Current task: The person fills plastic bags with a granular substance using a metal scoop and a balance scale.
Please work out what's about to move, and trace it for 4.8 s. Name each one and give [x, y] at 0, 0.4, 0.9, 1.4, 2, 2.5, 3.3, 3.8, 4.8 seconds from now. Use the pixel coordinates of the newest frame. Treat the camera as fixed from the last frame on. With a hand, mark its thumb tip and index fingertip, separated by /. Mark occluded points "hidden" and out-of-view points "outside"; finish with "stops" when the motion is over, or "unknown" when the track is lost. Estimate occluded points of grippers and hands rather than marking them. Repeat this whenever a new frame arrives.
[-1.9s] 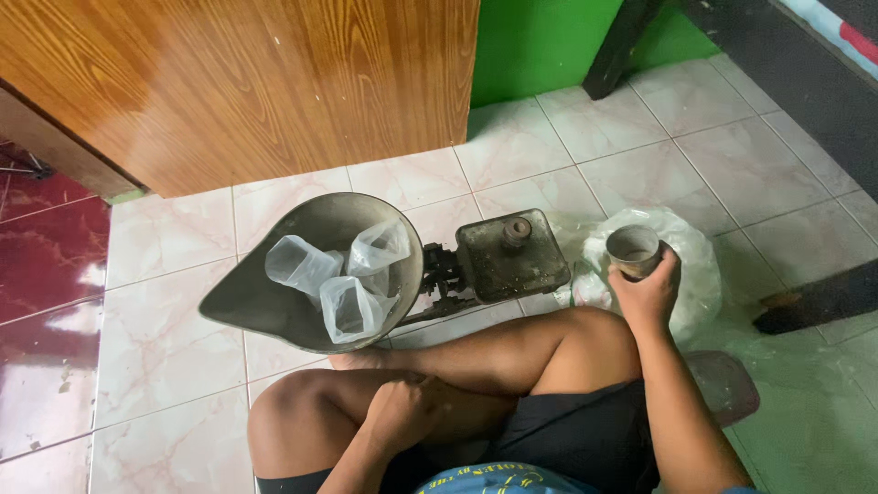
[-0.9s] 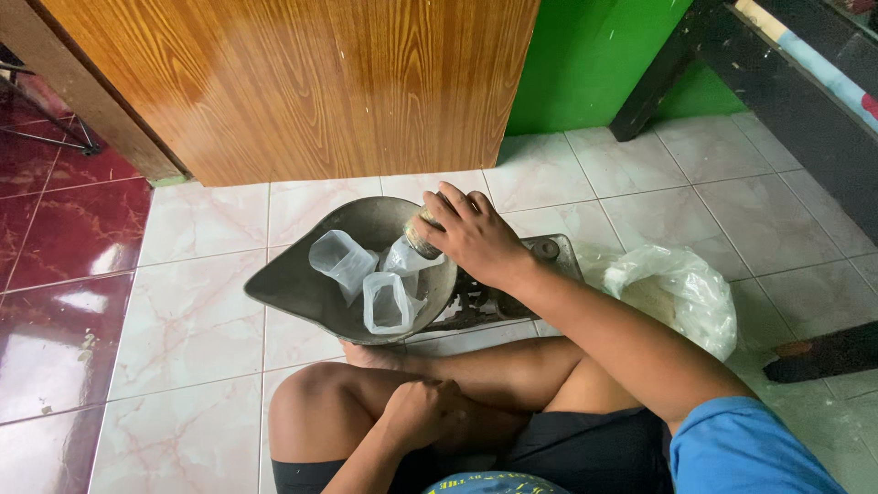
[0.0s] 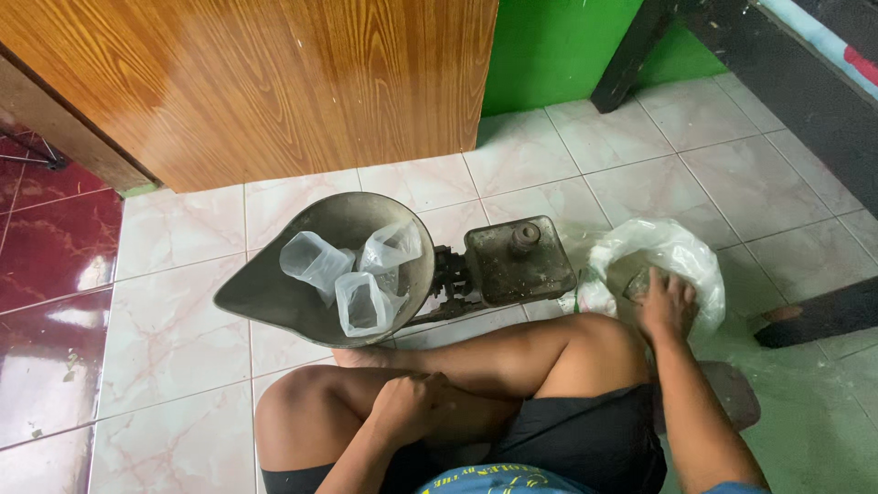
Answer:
metal scoop cup: [641, 285] [637, 285] [619, 237] [328, 213] [283, 233] [338, 204] [619, 284] [657, 269] [354, 291]
left hand: [448, 404]/[439, 391] [447, 404]/[438, 392] [446, 401]/[433, 393] [444, 391]/[439, 373] stops
right hand: [642, 299]/[652, 266] [626, 301]/[656, 272] [597, 261]/[641, 223] [351, 239]/[330, 183] [302, 218]/[278, 222] [355, 227]/[337, 176] [620, 293]/[627, 279] [638, 280]/[680, 271] [373, 288]/[340, 283]

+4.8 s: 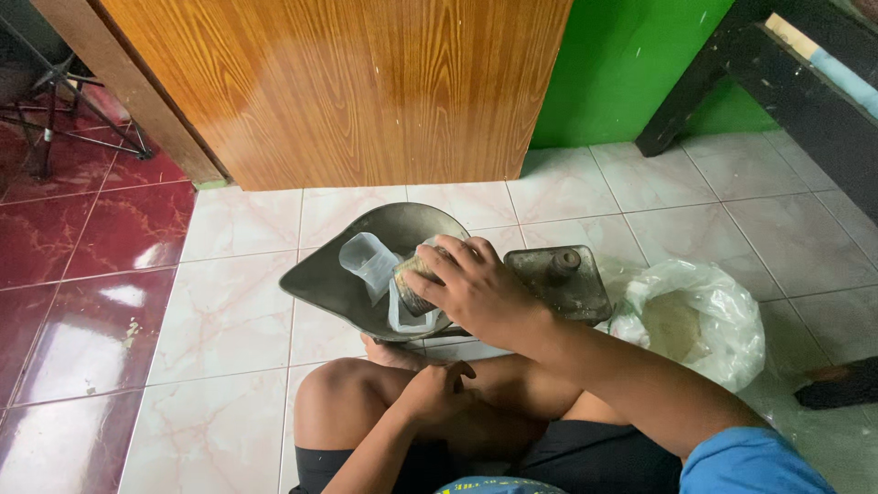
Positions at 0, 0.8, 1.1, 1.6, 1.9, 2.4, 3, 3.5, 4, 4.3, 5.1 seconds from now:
metal scoop cup: [418, 283] [426, 281] [619, 243] [670, 325] [659, 326] [664, 268] [465, 235] [449, 234] [558, 271] [569, 330] [545, 328]
small clear plastic bag: [434, 261] [434, 261] [434, 261] [434, 261] [434, 261] [434, 261] [434, 261] [434, 261] [434, 261] [435, 269] [439, 291]
left hand: [475, 394]/[472, 377] [475, 393]/[472, 377] [475, 398]/[473, 381] [474, 399]/[473, 385] [471, 400]/[471, 383] [474, 399]/[474, 383] [473, 396]/[472, 381] [474, 398]/[471, 381] [510, 374]/[500, 379] [456, 257]/[454, 276] [451, 254]/[446, 257]
right hand: [435, 282]/[408, 274] [449, 313]/[416, 271] [602, 267]/[648, 222] [678, 336]/[677, 308] [650, 335]/[671, 311] [642, 289]/[688, 255] [486, 235]/[459, 221] [467, 229]/[443, 229] [547, 296]/[583, 251] [560, 356]/[591, 312] [539, 352]/[561, 311]

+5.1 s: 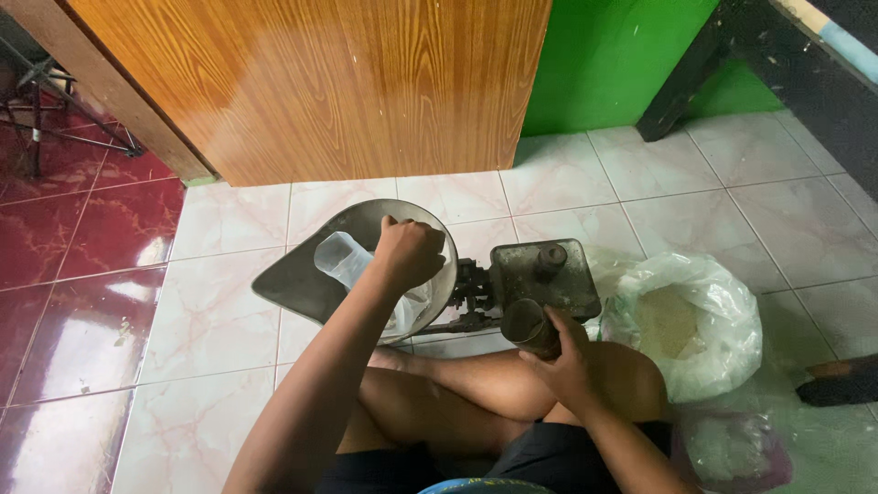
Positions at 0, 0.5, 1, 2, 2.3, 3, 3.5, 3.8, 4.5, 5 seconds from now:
metal scoop cup: [530, 328] [616, 317] [677, 332] [640, 267] [491, 234] [421, 236] [513, 231] [679, 298] [649, 326] [669, 314]
small clear plastic bag: [418, 291] [418, 259] stops
left hand: [428, 254]/[423, 257] [377, 335]/[383, 323] [446, 416]/[440, 408] [442, 415]/[438, 403] [442, 414]/[438, 401] stops
right hand: [523, 353]/[546, 310] [596, 337]/[650, 306] [672, 352]/[696, 314] [618, 290]/[673, 250] [497, 257]/[501, 205] [445, 227]/[411, 226] [509, 261]/[530, 198] [666, 304]/[699, 284] [634, 329]/[668, 328] [681, 315]/[698, 322]

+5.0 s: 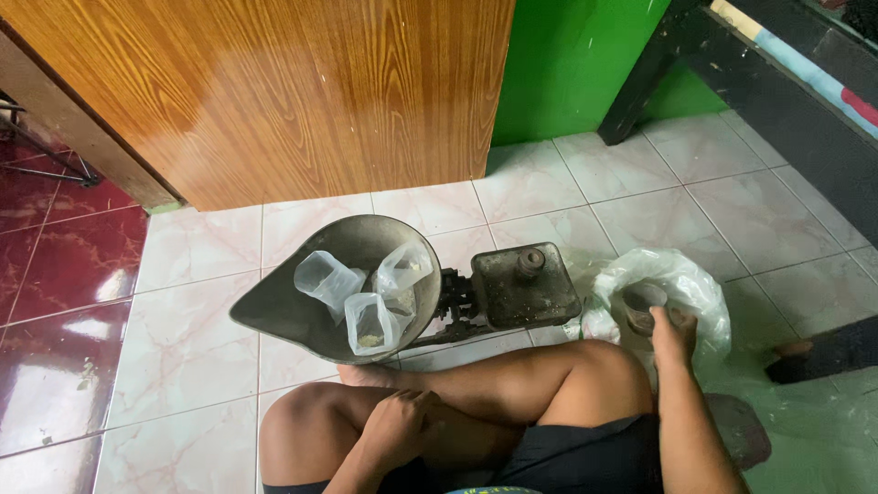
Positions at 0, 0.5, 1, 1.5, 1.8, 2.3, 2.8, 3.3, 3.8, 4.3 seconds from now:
metal scoop cup: [645, 307] [636, 311] [620, 251] [345, 223] [318, 237] [304, 240] [441, 219] [654, 311] [634, 315] [612, 270]
right hand: [656, 307]/[672, 312] [635, 321]/[665, 306] [634, 263]/[651, 250] [352, 247]/[370, 196] [325, 269]/[323, 219] [338, 254]/[297, 242] [449, 256]/[479, 200] [647, 322]/[685, 307] [626, 328]/[654, 309] [623, 285]/[637, 272]

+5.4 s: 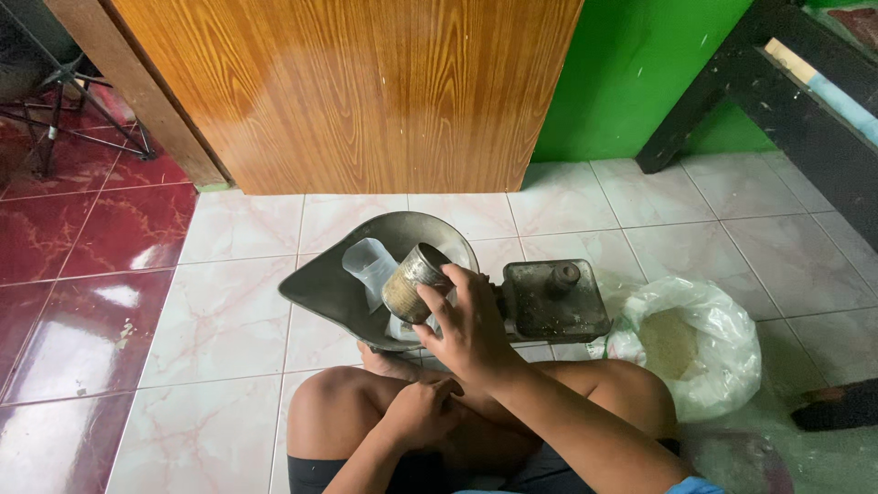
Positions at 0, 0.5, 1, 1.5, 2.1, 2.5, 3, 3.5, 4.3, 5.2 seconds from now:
metal scoop cup: [414, 283] [525, 269] [664, 335] [662, 341] [674, 325] [678, 321] [678, 316] [536, 249] [469, 233] [530, 249]
right hand: [421, 318]/[424, 289] [522, 306]/[560, 271] [657, 342]/[687, 337] [654, 350]/[689, 339] [686, 337]/[685, 346] [690, 335]/[688, 347] [691, 333]/[705, 331] [540, 266]/[570, 244] [466, 262]/[480, 231] [526, 279]/[563, 250]

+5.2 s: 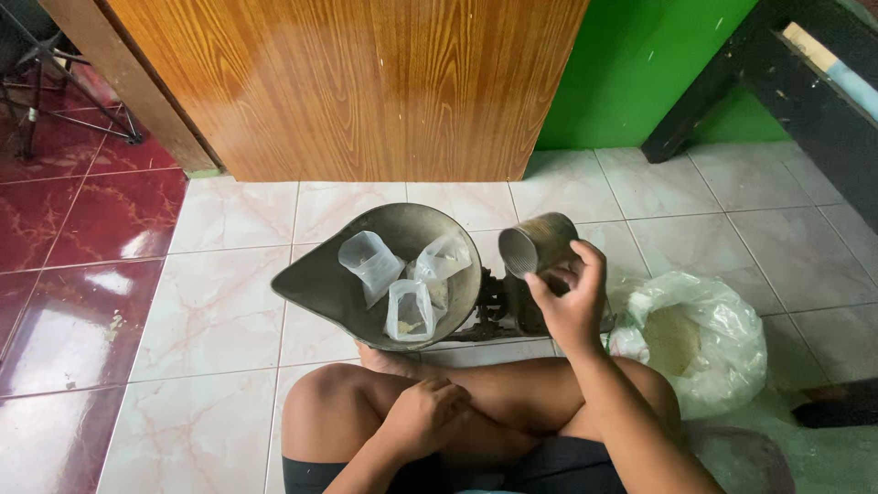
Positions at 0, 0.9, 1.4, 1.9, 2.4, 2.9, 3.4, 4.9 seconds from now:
metal scoop cup: [536, 246] [545, 331] [544, 329] [544, 329] [544, 329] [546, 329] [545, 329] [687, 334]
small clear plastic bag: [440, 261] [441, 276] [435, 281] [446, 269] [444, 275] [444, 280] [448, 271] [440, 256]
left hand: [467, 415]/[465, 403] [453, 239]/[445, 250] [446, 249]/[438, 250] [456, 224]/[450, 235] [461, 264]/[455, 244] [478, 268]/[446, 256] [485, 256]/[457, 244] [359, 264]/[353, 280]
right hand: [532, 277]/[571, 246] [548, 357]/[573, 327] [546, 354]/[572, 326] [546, 353]/[573, 323] [547, 353]/[572, 323] [547, 350]/[582, 320] [550, 350]/[584, 320] [682, 352]/[729, 349]

